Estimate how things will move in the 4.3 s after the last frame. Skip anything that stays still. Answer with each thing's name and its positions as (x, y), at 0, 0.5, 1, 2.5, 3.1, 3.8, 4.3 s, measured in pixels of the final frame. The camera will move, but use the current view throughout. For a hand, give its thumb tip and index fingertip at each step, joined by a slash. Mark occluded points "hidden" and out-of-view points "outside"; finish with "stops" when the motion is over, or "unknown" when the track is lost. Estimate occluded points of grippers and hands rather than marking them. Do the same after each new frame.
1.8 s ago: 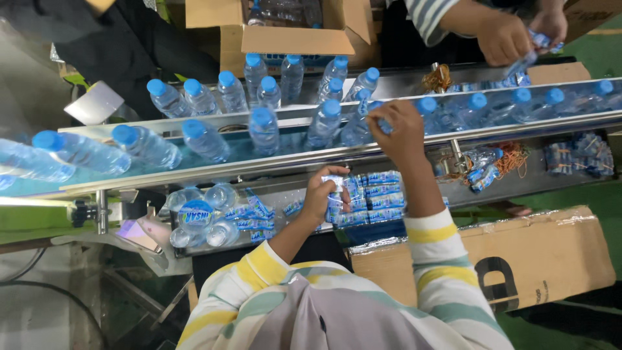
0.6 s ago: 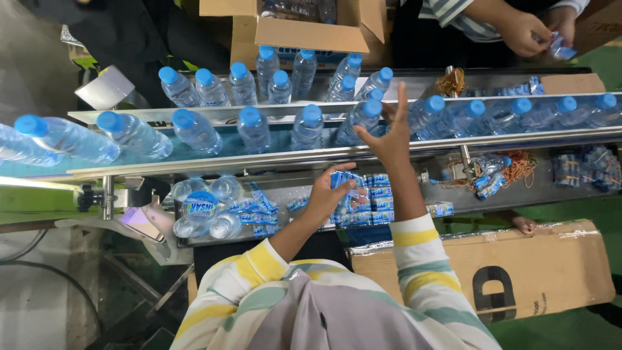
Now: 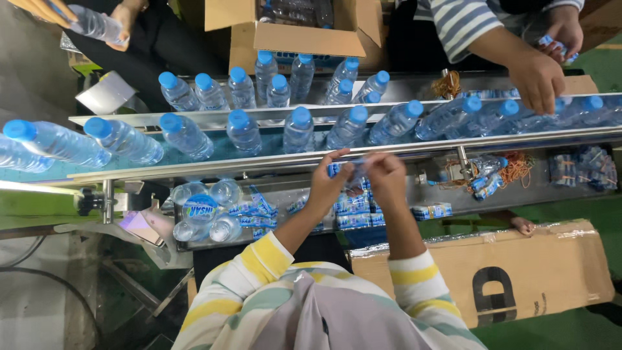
bunch of blue label sleeves: (339, 172) (333, 193) (345, 190) (338, 185) (334, 181) (338, 187) (332, 181)
single blue label sleeve: (359, 171) (395, 96) hidden hidden hidden hidden hidden
left hand: (353, 165)/(347, 149) (343, 181)/(346, 161) (354, 181)/(349, 162) (350, 174)/(347, 164) (346, 175)/(331, 147) (343, 185)/(337, 160) (344, 173)/(336, 156)
right hand: (357, 162)/(361, 164) (387, 112)/(391, 109) (405, 131)/(459, 103) (380, 158)/(378, 158) (354, 171)/(355, 170) (397, 126)/(443, 98) (346, 184)/(352, 171)

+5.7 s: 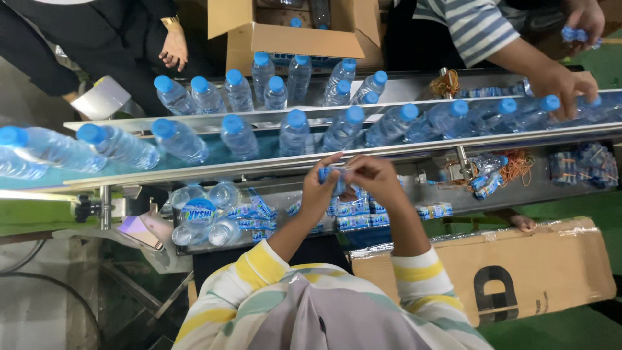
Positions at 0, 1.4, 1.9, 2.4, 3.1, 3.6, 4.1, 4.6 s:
bunch of blue label sleeves: (331, 179) (326, 197) (326, 185) (339, 193) (331, 196) hidden hidden hidden
single blue label sleeve: hidden hidden hidden hidden hidden (358, 175) (397, 106) hidden
left hand: (344, 172)/(341, 153) (333, 191)/(343, 180) (335, 175)/(330, 151) (337, 176)/(337, 154) (339, 190)/(329, 164) (342, 184)/(330, 153) (263, 212)/(273, 201) (234, 240)/(238, 228)
right hand: (345, 179)/(347, 173) (351, 115)/(354, 116) (372, 126)/(409, 93) (383, 150)/(381, 168) (402, 122)/(450, 92) (371, 169)/(371, 180) (387, 113)/(396, 121) (398, 116)/(453, 80)

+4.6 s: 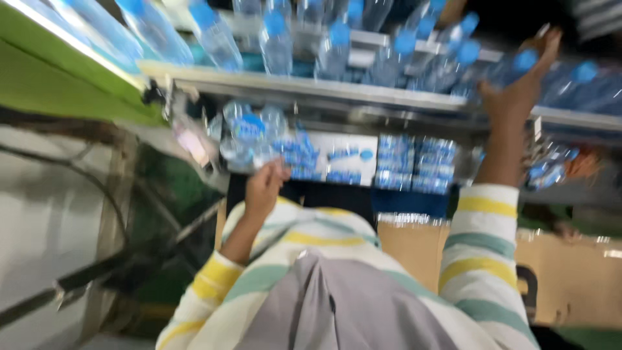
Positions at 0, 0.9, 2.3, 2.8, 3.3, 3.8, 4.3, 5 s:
bunch of blue label sleeves: hidden hidden hidden (346, 163) (337, 189) (350, 154) (349, 138) (337, 138)
left hand: (278, 169)/(282, 160) (269, 208)/(273, 194) (385, 153)/(386, 146) (355, 169)/(356, 160) (330, 194)/(329, 182) (358, 173)/(363, 151) (369, 142)/(358, 148) (349, 128)/(353, 139)
right hand: (474, 77)/(558, 39) (299, 156)/(302, 140) (406, 176)/(419, 156) (382, 191)/(409, 163) (344, 193)/(342, 183) (349, 167)/(355, 167) (361, 149)/(368, 137) (379, 44)/(388, 46)

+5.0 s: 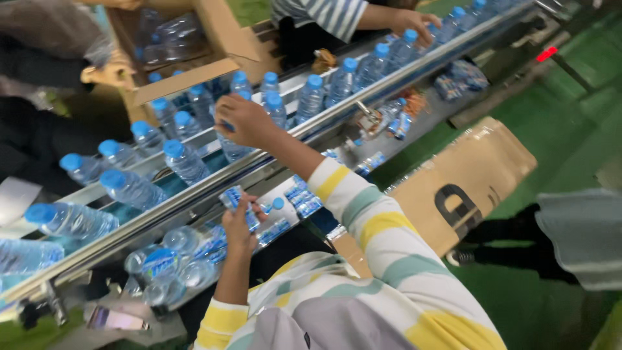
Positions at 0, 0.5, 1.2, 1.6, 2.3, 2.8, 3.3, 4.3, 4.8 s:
bunch of blue label sleeves: (241, 208) (246, 210) (266, 196) (288, 201) (291, 188) (272, 198) (262, 201) (248, 245) (255, 247)
single blue label sleeve: hidden hidden hidden hidden (312, 165) (305, 91) hidden hidden hidden
left hand: (243, 194)/(254, 199) (248, 200)/(259, 202) (279, 190)/(278, 185) (304, 197)/(302, 200) (300, 173)/(306, 182) (281, 187)/(288, 195) (276, 193)/(271, 195) (252, 223)/(250, 234) (254, 232)/(266, 238)
right hand: (214, 126)/(222, 123) (234, 132)/(249, 75) (566, 172)/(612, 187) (592, 167)/outside (318, 155)/(321, 157) (295, 96)/(302, 75) (288, 170)/(300, 144) (257, 245)/(260, 234) (229, 136)/(234, 135)

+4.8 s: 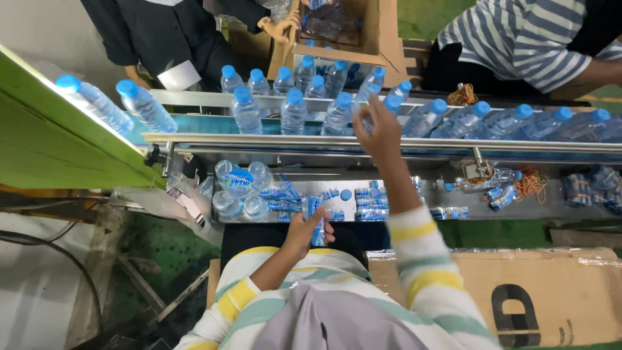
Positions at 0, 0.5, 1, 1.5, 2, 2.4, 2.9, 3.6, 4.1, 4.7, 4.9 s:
bunch of blue label sleeves: (316, 221) (307, 215) (327, 212) (314, 228) (310, 222) (310, 223) (311, 209) (315, 203) (317, 195) (315, 184) (315, 179)
single blue label sleeve: hidden hidden hidden (380, 130) (392, 97) (407, 113) hidden hidden hidden hidden hidden
left hand: (323, 209)/(329, 220) (317, 205)/(320, 208) (349, 210)/(339, 217) (327, 218)/(328, 228) (322, 210)/(323, 220) (320, 213)/(325, 223) (331, 198)/(321, 208) (325, 198)/(314, 210) (327, 183)/(330, 198) (330, 183)/(328, 182) (332, 178)/(326, 181)
right hand: (355, 120)/(360, 122) (356, 120)/(382, 85) (341, 221)/(351, 206) (392, 134)/(386, 145) (390, 108)/(393, 107) (394, 118)/(409, 98) (412, 125)/(461, 102) (357, 175)/(380, 162) (363, 158)/(358, 175) (353, 122)/(391, 91) (356, 152)/(380, 136)

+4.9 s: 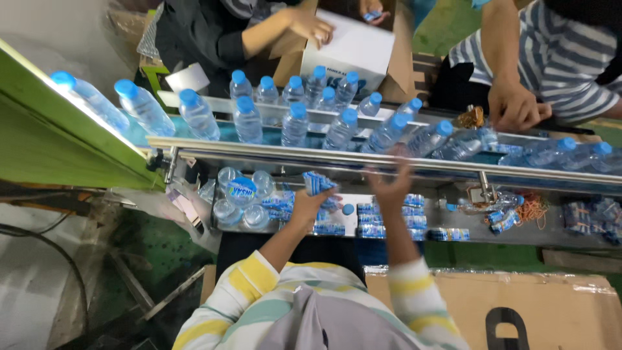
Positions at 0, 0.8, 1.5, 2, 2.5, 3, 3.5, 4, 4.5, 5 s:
bunch of blue label sleeves: (320, 188) (321, 202) (320, 203) (315, 203) (315, 192) (321, 187) (311, 202) (308, 217) (306, 233) (311, 225)
single blue label sleeve: hidden hidden (343, 198) (388, 119) hidden hidden hidden hidden hidden hidden
single blue label sleeve: hidden hidden hidden hidden hidden hidden (345, 113) (377, 118) hidden hidden
left hand: (337, 189)/(331, 191) (331, 199)/(336, 201) (337, 196)/(335, 205) (328, 204)/(332, 202) (339, 189)/(333, 191) (334, 183)/(329, 190) (322, 185)/(327, 199) (319, 201)/(323, 213) (314, 218)/(319, 229) (315, 219)/(326, 221)
right hand: (364, 164)/(389, 151) (382, 131)/(411, 103) (354, 200)/(359, 196) (381, 123)/(394, 103) (402, 132)/(442, 108) (339, 189)/(349, 179) (347, 116)/(350, 116) (365, 122)/(381, 98) (395, 125)/(425, 108) (429, 162)/(469, 161)

